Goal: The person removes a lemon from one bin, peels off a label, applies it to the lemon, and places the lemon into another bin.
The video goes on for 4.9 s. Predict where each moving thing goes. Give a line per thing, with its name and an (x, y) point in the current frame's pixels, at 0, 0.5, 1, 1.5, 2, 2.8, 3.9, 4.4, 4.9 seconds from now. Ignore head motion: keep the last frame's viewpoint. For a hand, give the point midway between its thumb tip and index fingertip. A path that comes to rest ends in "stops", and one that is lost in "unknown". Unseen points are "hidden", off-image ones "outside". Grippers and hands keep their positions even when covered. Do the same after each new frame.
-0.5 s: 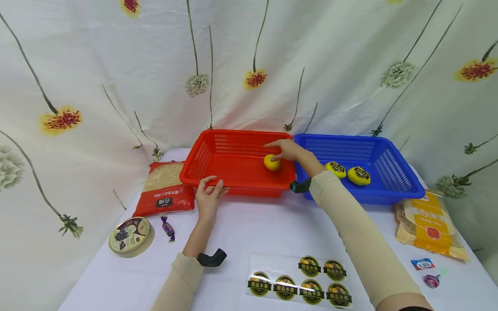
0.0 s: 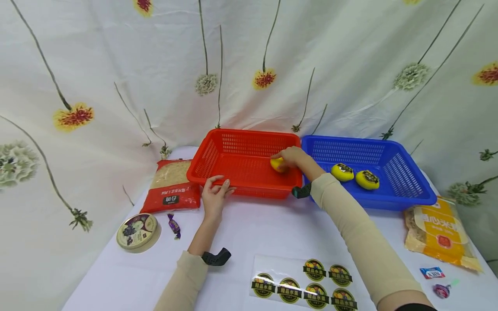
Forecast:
yellow lemon: (279, 163) (275, 170) (274, 168) (302, 228) (303, 236) stops
round black and gold fruit label: (314, 270) (314, 270) (314, 270) (314, 270) (314, 270) (314, 270) (321, 256) (310, 241) (307, 239)
left hand: (216, 178) (215, 178) (217, 178) (217, 177) (208, 176) (277, 255) (274, 246) (293, 236) (293, 236)
right hand: (264, 163) (261, 169) (265, 170) (292, 226) (295, 233) (314, 246) (316, 248) (305, 233) (299, 230)

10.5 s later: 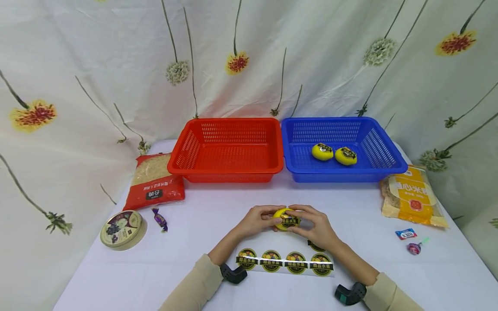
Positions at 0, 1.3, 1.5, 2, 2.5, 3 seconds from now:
yellow lemon: (286, 219) (287, 218) (286, 219) (294, 190) (321, 138) (319, 156)
round black and gold fruit label: (289, 220) (287, 218) (288, 219) (297, 190) (324, 137) (321, 154)
left hand: (274, 214) (280, 217) (282, 218) (287, 190) (316, 136) (313, 153)
right hand: (279, 221) (288, 209) (323, 182) (355, 164) stops

